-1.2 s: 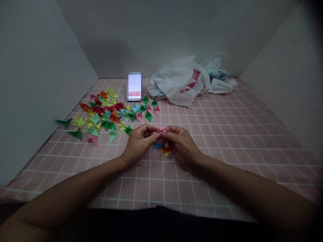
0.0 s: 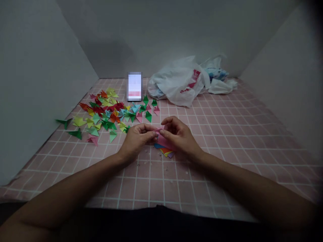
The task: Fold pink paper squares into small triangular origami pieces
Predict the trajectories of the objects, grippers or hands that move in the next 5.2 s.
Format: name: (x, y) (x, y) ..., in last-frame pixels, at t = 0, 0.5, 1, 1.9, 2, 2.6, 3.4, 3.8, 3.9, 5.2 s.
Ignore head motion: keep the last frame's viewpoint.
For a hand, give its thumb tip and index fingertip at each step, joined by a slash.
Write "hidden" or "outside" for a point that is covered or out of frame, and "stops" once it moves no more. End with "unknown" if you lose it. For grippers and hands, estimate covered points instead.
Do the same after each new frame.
right hand: (159, 132)/(162, 127) (161, 131)/(159, 134) (163, 129)/(165, 134) (160, 132)/(164, 137) (161, 131)/(163, 137) (160, 132)/(163, 136) (160, 132)/(164, 137) (159, 132)/(165, 134) (159, 133)/(165, 134) (155, 135)/(160, 141)

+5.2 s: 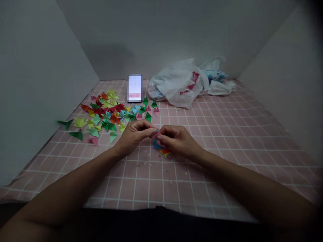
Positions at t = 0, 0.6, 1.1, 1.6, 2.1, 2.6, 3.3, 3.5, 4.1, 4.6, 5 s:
right hand: (154, 136)/(160, 142) (160, 132)/(163, 138) (161, 133)/(165, 139) (157, 133)/(162, 139) (159, 130)/(162, 131) (160, 134)/(161, 138) (161, 133)/(161, 134) (163, 133)/(162, 138) (162, 136)/(159, 141) (160, 131)/(161, 135) (159, 134)/(161, 136)

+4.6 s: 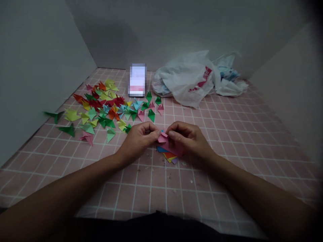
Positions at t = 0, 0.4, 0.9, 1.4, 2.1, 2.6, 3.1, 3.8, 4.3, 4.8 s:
right hand: (167, 133)/(167, 138) (165, 136)/(167, 139) (166, 136)/(166, 139) (164, 135)/(169, 139) (165, 135)/(169, 139) (167, 135)/(168, 140) (165, 140)/(161, 142) (165, 135)/(169, 138) (164, 136)/(168, 140) (166, 135)/(170, 138)

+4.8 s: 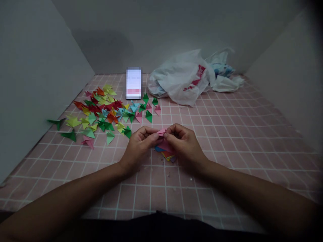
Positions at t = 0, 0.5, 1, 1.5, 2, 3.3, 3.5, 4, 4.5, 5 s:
right hand: (162, 135)/(167, 137) (161, 134)/(167, 138) (164, 135)/(161, 134) (163, 134)/(161, 134) (162, 135)/(162, 136) (159, 135)/(164, 137) (163, 136)/(163, 134) (163, 134)/(163, 138) (163, 133)/(164, 136) (165, 133)/(165, 137)

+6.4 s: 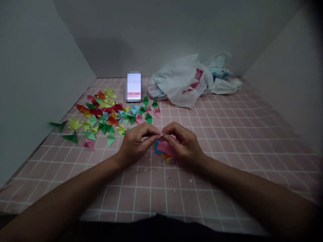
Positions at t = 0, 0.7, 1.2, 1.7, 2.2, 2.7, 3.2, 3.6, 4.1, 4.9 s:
small folded pink origami paper: (162, 136) (160, 134) (161, 133) (161, 134) (162, 133) (161, 135) (162, 141) (161, 142) (160, 147) (160, 139)
left hand: (161, 136)/(159, 138) (158, 131)/(154, 124) (157, 133)/(156, 132) (158, 133)/(156, 134) (159, 133)/(157, 134) (160, 133)/(157, 134) (162, 138)/(159, 139) (162, 139)/(161, 139) (164, 142)/(161, 145) (161, 136)/(156, 140)
right hand: (164, 135)/(165, 138) (162, 136)/(164, 139) (163, 134)/(165, 139) (164, 135)/(165, 140) (165, 134)/(166, 139) (162, 136)/(165, 140) (164, 136)/(164, 139) (163, 136)/(165, 139) (161, 140)/(166, 141) (155, 143)/(163, 150)

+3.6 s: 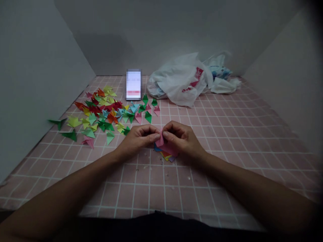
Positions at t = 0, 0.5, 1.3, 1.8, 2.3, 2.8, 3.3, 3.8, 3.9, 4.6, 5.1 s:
left hand: (162, 137)/(160, 137) (163, 139)/(160, 143) (160, 134)/(155, 138) (160, 133)/(155, 138) (162, 134)/(158, 139) (163, 141)/(159, 144) (168, 143)/(159, 145) (161, 134)/(156, 142) (162, 136)/(156, 144) (162, 137)/(152, 146) (161, 132)/(155, 141)
right hand: (162, 134)/(164, 136) (160, 137)/(165, 139) (155, 141)/(162, 148) (157, 139)/(161, 146) (160, 135)/(164, 145) (160, 134)/(166, 139) (160, 135)/(166, 142) (162, 132)/(167, 141) (162, 135)/(166, 143) (162, 133)/(166, 142) (165, 122)/(166, 134)

